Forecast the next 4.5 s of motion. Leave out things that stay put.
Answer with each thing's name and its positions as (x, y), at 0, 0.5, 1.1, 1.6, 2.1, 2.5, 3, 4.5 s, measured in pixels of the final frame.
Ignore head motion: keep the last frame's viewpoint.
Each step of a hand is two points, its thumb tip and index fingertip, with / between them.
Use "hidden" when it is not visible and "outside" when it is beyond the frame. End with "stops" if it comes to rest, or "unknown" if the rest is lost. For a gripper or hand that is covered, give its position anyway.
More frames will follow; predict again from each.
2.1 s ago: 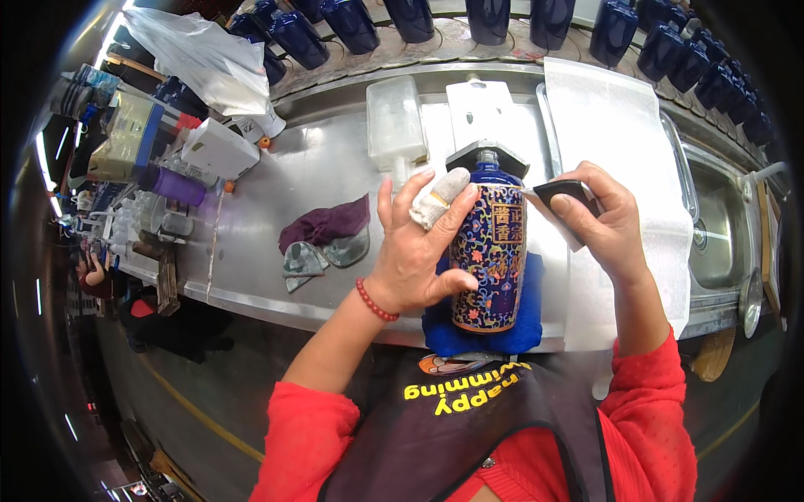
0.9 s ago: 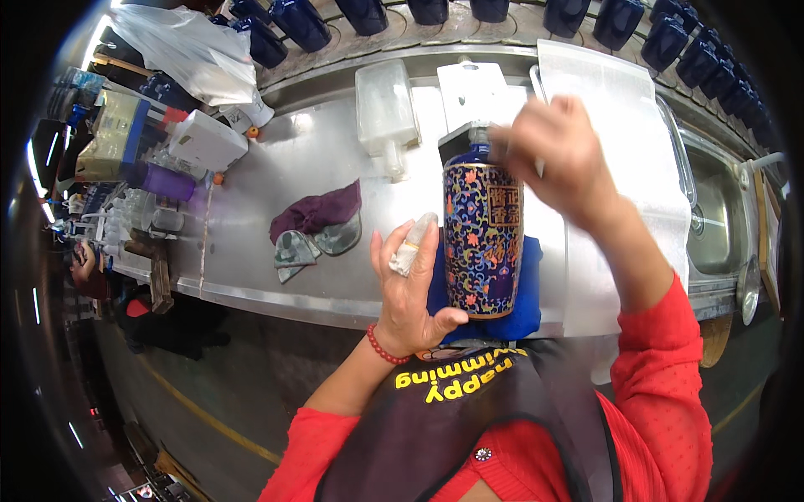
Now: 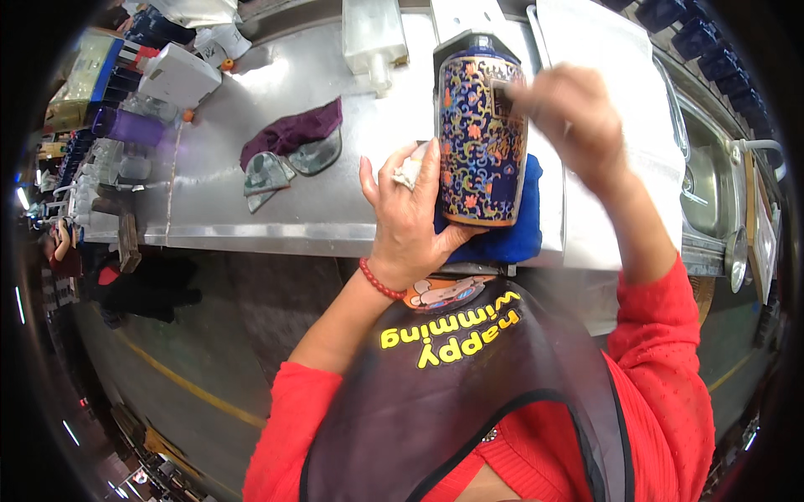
black flat squeegee scraper: (507, 98) (484, 180) (495, 183) (504, 185) (529, 99) (534, 67) hidden (496, 163)
right hand: (516, 184)/(511, 184) (498, 164)/(506, 161) (504, 170)/(489, 163) (521, 199)/(510, 185) (524, 156)/(519, 137) (520, 118)/(523, 95) (499, 181)/(501, 173) (511, 174)/(502, 150)

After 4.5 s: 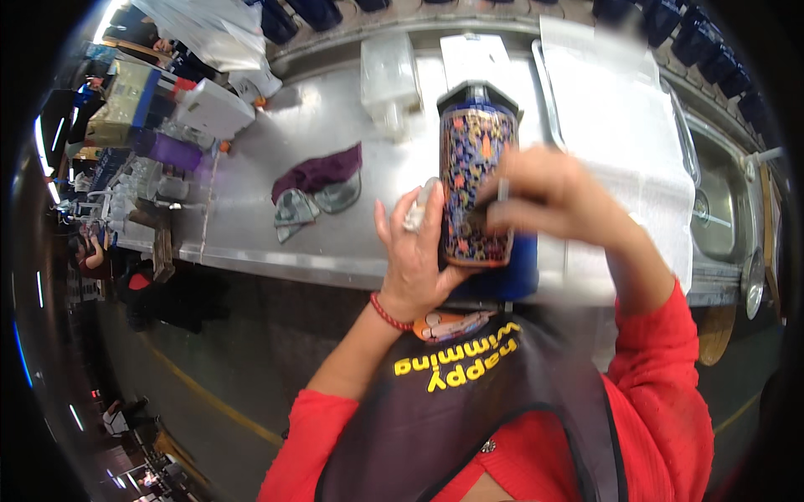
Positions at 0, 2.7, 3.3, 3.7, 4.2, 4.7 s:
black flat squeegee scraper: (487, 208) (557, 185) (538, 159) (540, 161) stops
left hand: (484, 267)/(434, 186) (481, 180)/(474, 129) (480, 164)/(476, 122) (485, 164)/(478, 121) (487, 165)/(477, 117) (490, 175)/(477, 117)
right hand: (503, 218)/(492, 196) (552, 196)/(554, 167) (543, 174)/(539, 142) (545, 175)/(543, 143) stops

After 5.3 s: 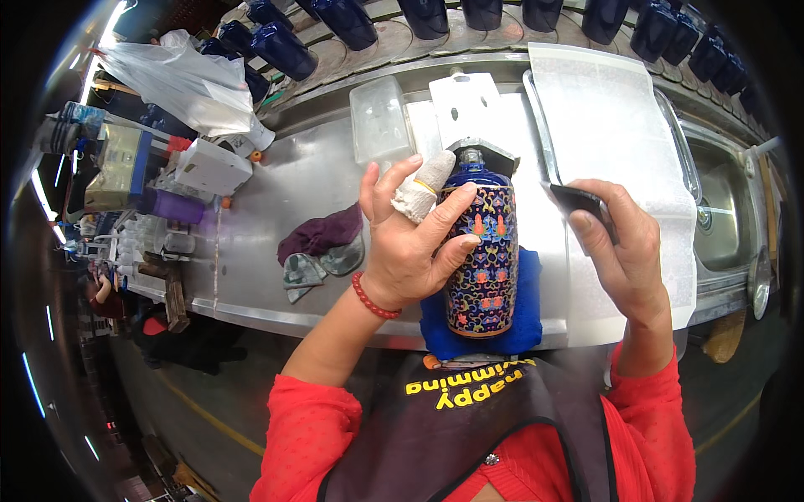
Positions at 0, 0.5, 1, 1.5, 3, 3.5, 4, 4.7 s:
black flat squeegee scraper: (577, 201) (519, 148) (522, 157) (562, 244) hidden hidden hidden hidden
left hand: (479, 240)/(468, 187) (478, 231)/(473, 187) (479, 231)/(476, 190) (467, 185)/(467, 176) (463, 181)/(455, 175) stops
right hand: (575, 215)/(571, 185) (535, 186)/(505, 176) (524, 192)/(502, 185) (536, 241)/(530, 221) (533, 292)/(530, 274) stops

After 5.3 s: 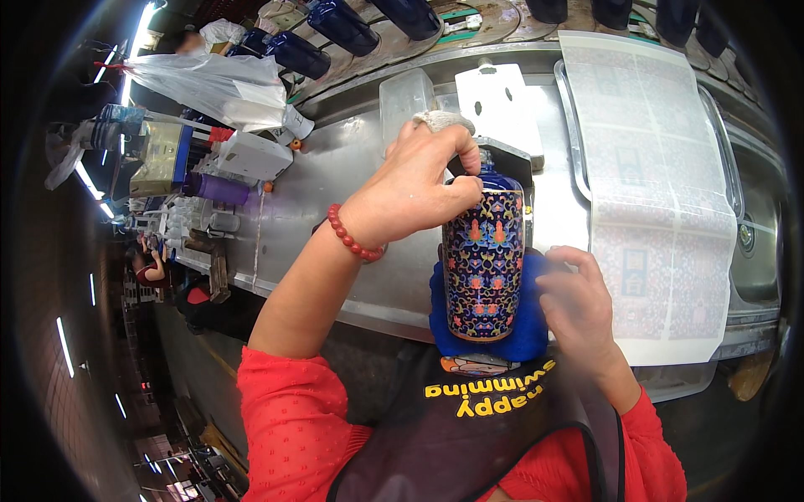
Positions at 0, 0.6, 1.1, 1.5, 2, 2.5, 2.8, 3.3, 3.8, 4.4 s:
left hand: (474, 186)/(465, 171) (482, 184)/(467, 169) (483, 246)/(474, 190) (495, 255)/(482, 189) (499, 265)/(481, 192) (508, 291)/(482, 191) (537, 296)/(508, 194) (513, 286)/(481, 191) (491, 276)/(460, 190) (500, 268)/(482, 194)
right hand: (545, 300)/(542, 282) (546, 298)/(542, 278) (511, 259)/(512, 202) (513, 247)/(505, 192) (517, 249)/(508, 192) (518, 256)/(517, 194) (509, 257)/(519, 193) (504, 257)/(521, 193) (504, 259)/(513, 196) (511, 249)/(503, 192)

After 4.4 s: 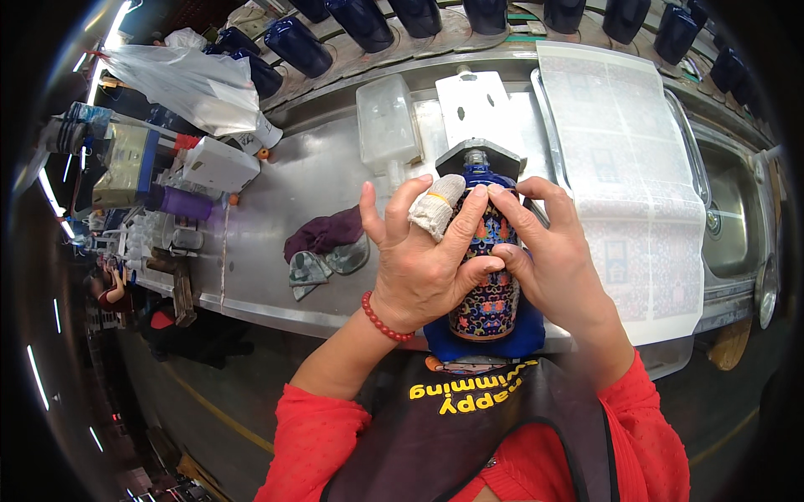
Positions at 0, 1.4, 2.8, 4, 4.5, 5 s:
left hand: (503, 265)/(478, 195) (519, 277)/(485, 188) (503, 283)/(475, 196) (488, 290)/(477, 218) (486, 292)/(468, 209) (483, 290)/(472, 212)
right hand: (506, 247)/(499, 191) (514, 258)/(527, 196) (530, 246)/(501, 197) (519, 253)/(497, 206) (524, 246)/(500, 196) (521, 247)/(498, 197)

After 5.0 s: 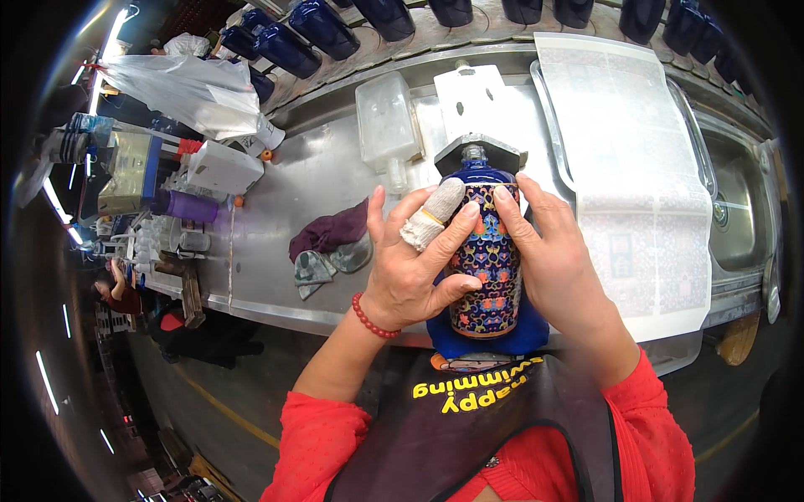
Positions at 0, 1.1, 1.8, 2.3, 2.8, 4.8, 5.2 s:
left hand: (484, 286)/(472, 208) (485, 287)/(471, 207) (485, 286)/(473, 208) (486, 286)/(472, 206) (490, 273)/(469, 187) (494, 311)/(486, 240) (493, 310)/(489, 241)
right hand: (523, 242)/(497, 192) (530, 236)/(501, 187) (533, 235)/(500, 183) (533, 231)/(497, 185) (532, 226)/(497, 183) (534, 251)/(504, 220) (529, 241)/(502, 212)

